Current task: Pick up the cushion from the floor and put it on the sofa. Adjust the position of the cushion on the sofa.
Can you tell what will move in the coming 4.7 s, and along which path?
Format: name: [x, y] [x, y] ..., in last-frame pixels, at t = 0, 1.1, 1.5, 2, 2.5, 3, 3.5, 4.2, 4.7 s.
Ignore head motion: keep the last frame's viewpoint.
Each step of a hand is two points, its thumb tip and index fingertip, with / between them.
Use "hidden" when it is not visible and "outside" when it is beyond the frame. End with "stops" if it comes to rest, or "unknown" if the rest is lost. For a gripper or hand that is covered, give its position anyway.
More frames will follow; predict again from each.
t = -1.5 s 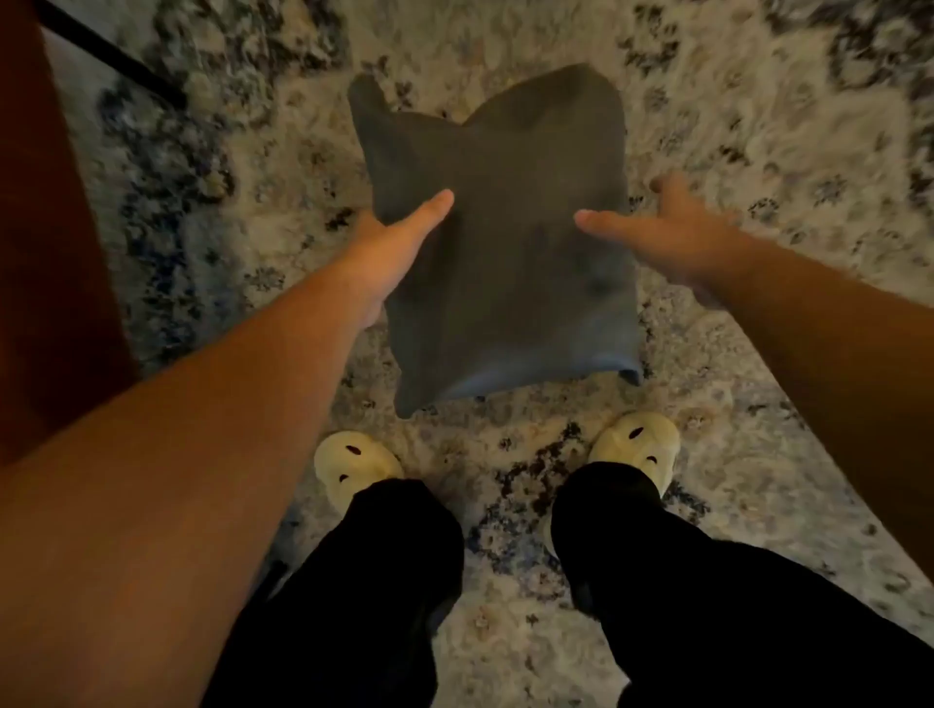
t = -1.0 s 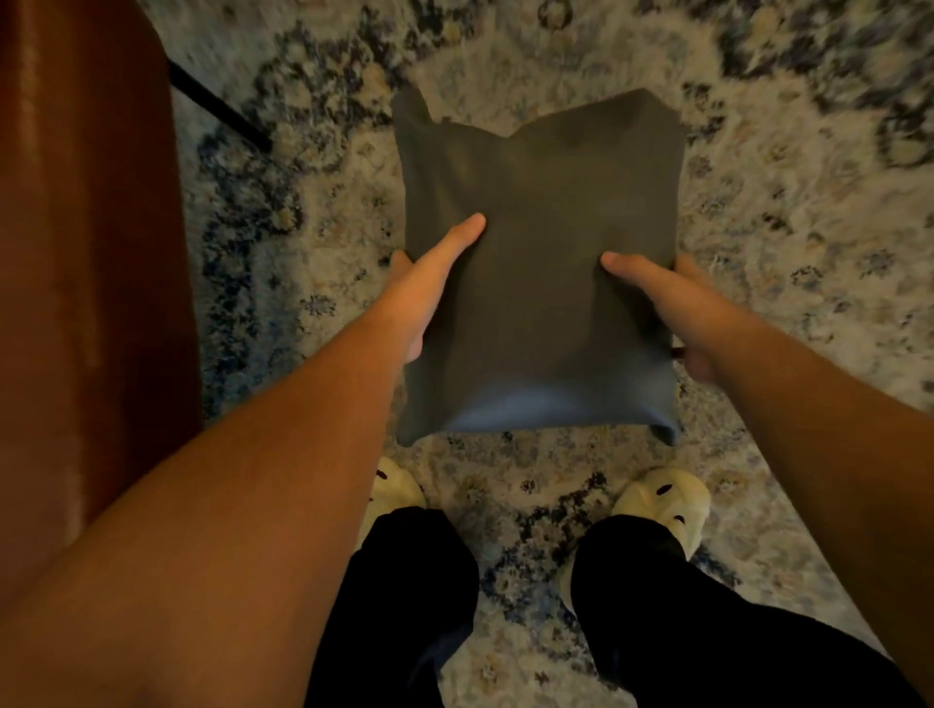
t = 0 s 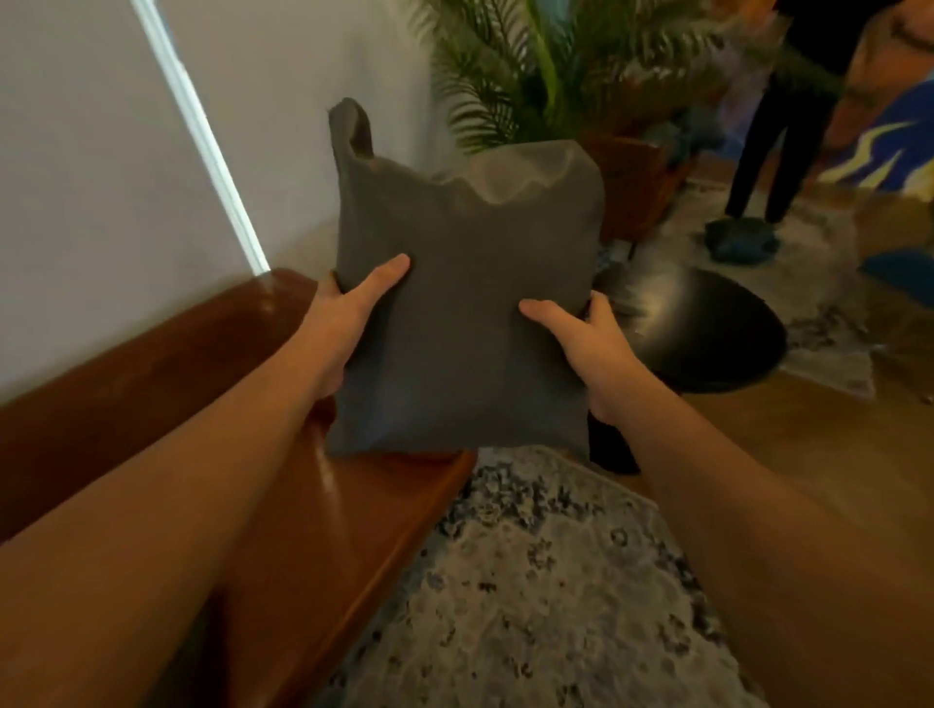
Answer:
dark gray square cushion: [464, 299] [174, 288] [229, 377] [287, 420] [290, 411] [299, 407] stops
dark gray square cushion: [190, 664] [190, 664] [190, 664] [190, 664] [190, 664] [190, 664] [190, 664] [190, 664] [188, 694]
left hand: [407, 250]/[365, 264] outside [90, 362]/[117, 349] [175, 420]/[182, 428] [183, 410]/[192, 424] [167, 428]/[149, 449] outside outside outside
right hand: [517, 293]/[564, 285] [124, 244]/[181, 214] [221, 350]/[252, 319] [287, 412]/[290, 368] [284, 397]/[284, 367] [283, 424]/[319, 415] [123, 500]/[177, 456] outside outside/[9, 620]

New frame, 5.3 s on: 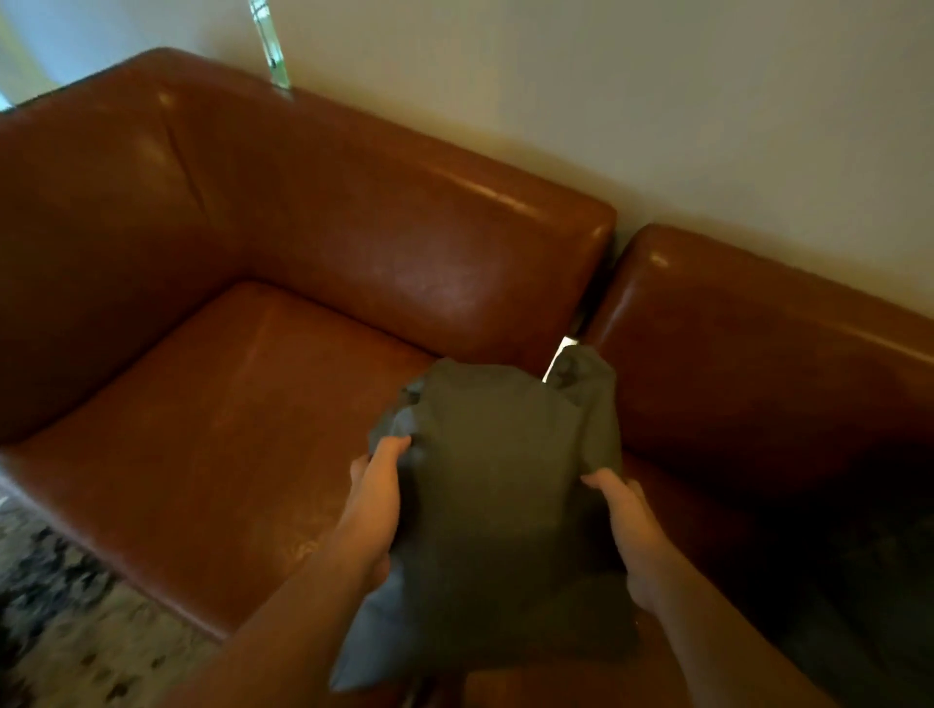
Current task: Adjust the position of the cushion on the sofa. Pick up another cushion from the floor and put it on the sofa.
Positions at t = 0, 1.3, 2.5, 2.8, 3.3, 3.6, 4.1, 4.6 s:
dark gray square cushion: [504, 518] [556, 406] [542, 411] stops
left hand: [410, 435]/[409, 454] [466, 310]/[478, 325] outside unknown
right hand: [577, 472]/[607, 479] [602, 422]/[659, 411] [222, 206]/[338, 80] outside unknown

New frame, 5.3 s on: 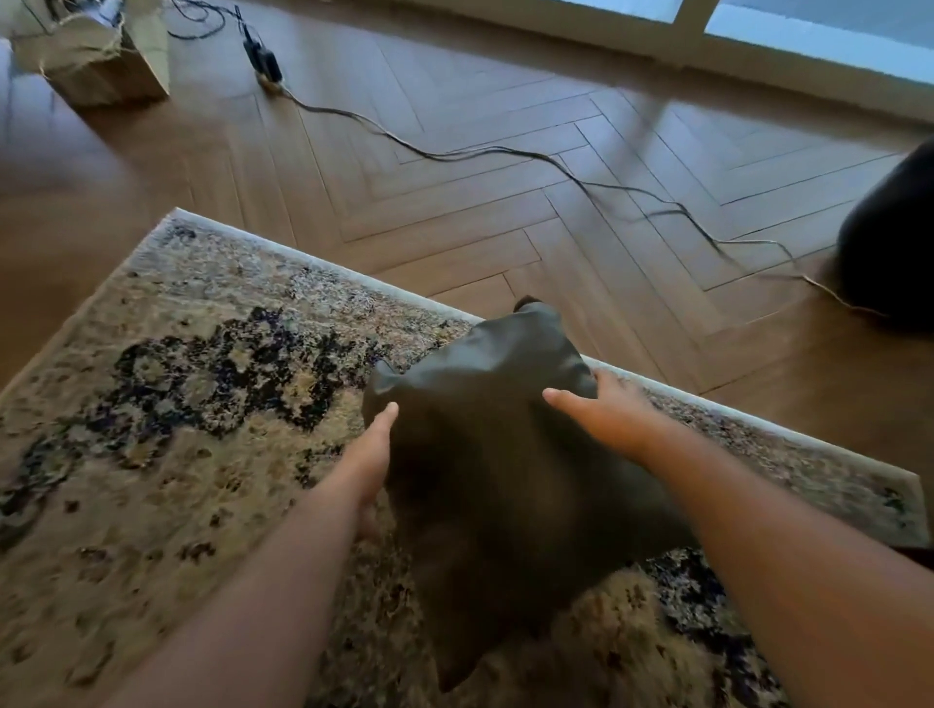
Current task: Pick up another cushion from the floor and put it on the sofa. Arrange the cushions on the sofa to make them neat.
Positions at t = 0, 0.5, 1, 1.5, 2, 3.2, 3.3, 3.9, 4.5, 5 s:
dark gray square cushion: [511, 489] [506, 470] [567, 306] hidden hidden hidden hidden hidden hidden hidden
left hand: [396, 402]/[387, 441] [472, 406]/[432, 426] [568, 8]/[464, 112] unknown
right hand: [543, 386]/[597, 368] [548, 387]/[583, 409] outside/[838, 140] unknown

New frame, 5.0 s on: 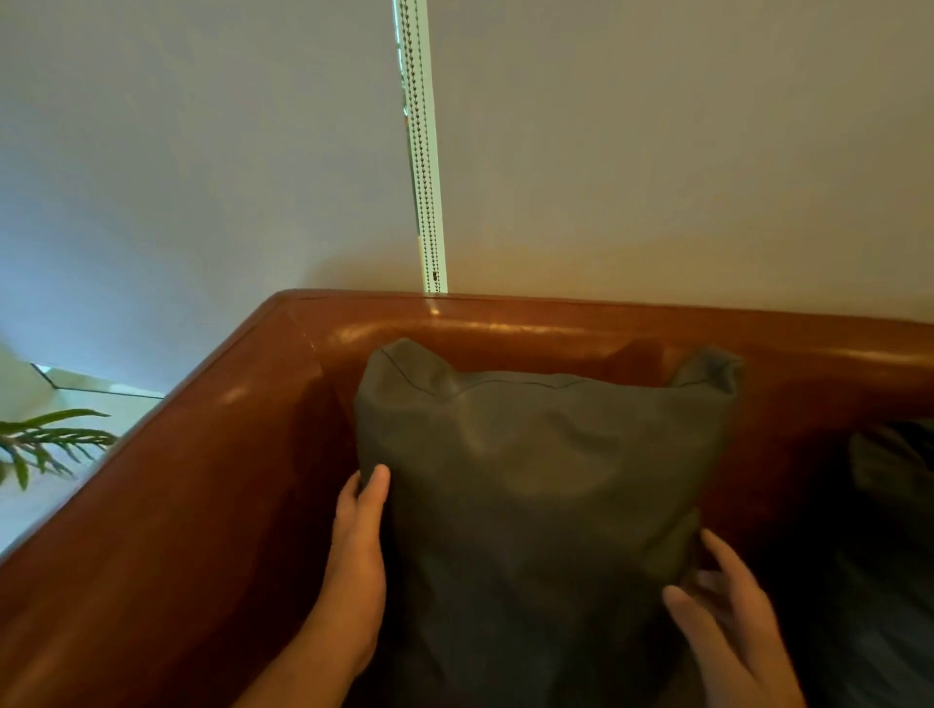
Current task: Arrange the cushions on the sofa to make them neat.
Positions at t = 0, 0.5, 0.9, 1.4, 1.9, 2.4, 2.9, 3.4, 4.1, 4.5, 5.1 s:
dark gray square cushion: [533, 533] [524, 539] [502, 498] [507, 514] [505, 509] [508, 479] stops
left hand: [380, 459]/[377, 448] [403, 327]/[384, 345] [299, 302]/[314, 338] [337, 347]/[326, 328] [333, 334]/[302, 372] [558, 656]/[567, 529] [519, 522]/[505, 419] [401, 501]/[332, 403] [451, 668]/[490, 586] [329, 644]/[395, 543] [321, 588]/[385, 449]
right hand: [646, 589]/[687, 526] [695, 351]/[702, 359] [680, 322]/[680, 332] [682, 346]/[710, 366] [688, 342]/[692, 359] [479, 596]/[474, 485] [495, 497]/[503, 406] [688, 523]/[746, 438] [543, 640]/[526, 561] [728, 663]/[680, 577] outside

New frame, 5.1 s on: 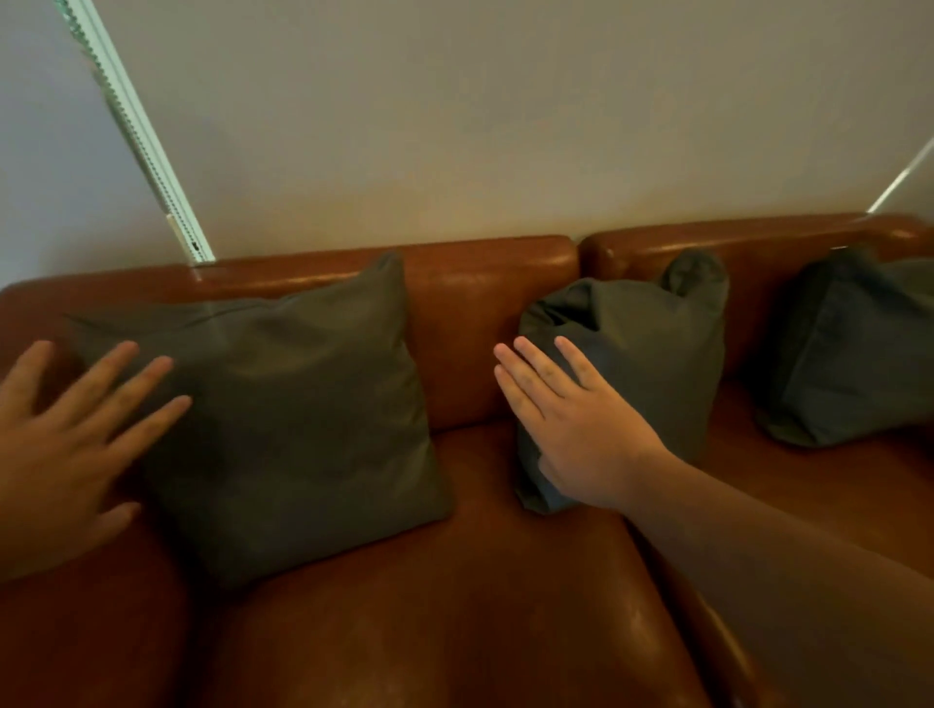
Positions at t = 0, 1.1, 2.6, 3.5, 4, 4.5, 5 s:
left hand: [133, 508]/[169, 397] [646, 327]/[652, 280] [588, 327]/[587, 326] [511, 256]/[505, 271] [514, 267]/[511, 302] [627, 266]/[587, 233] [651, 364]/[642, 297]
right hand: [525, 435]/[501, 359] [799, 315]/[796, 256] [708, 292]/[698, 282] [710, 275]/[704, 269] [716, 246]/[712, 256] [749, 253]/[767, 216] [624, 347]/[614, 293]

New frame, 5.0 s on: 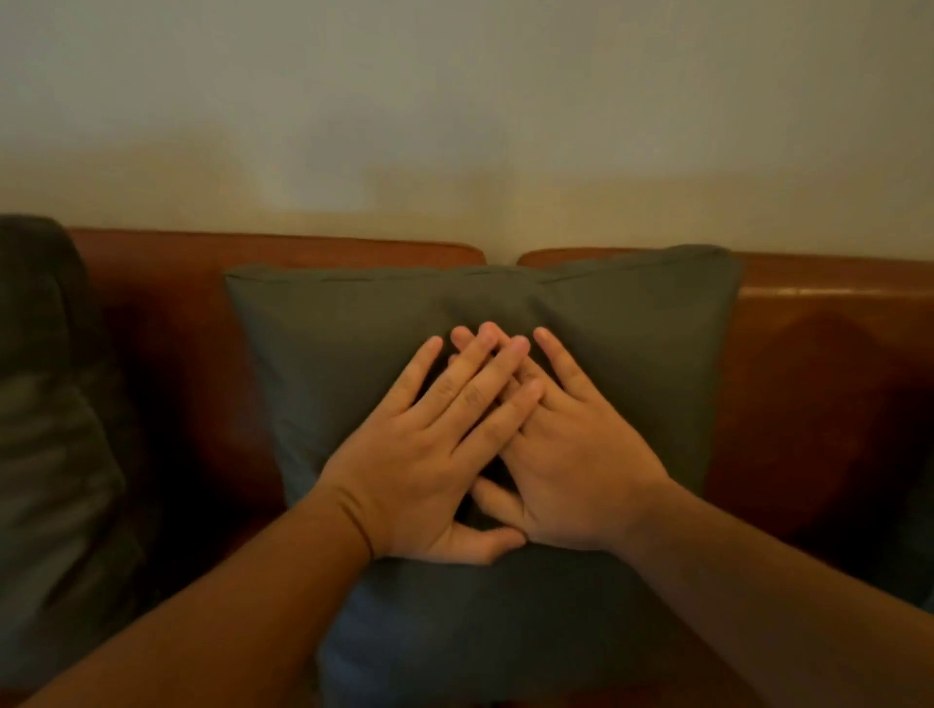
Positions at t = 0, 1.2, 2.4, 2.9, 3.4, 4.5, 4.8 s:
dark gray square cushion: [911, 533] [911, 533] [911, 533] [911, 533] [911, 533] [911, 533] [897, 592]
left hand: [521, 511]/[522, 370] [524, 660]/[542, 531] [402, 673]/[431, 594] unknown
right hand: [462, 464]/[452, 352] [464, 604]/[467, 487] [549, 659]/[527, 582] unknown

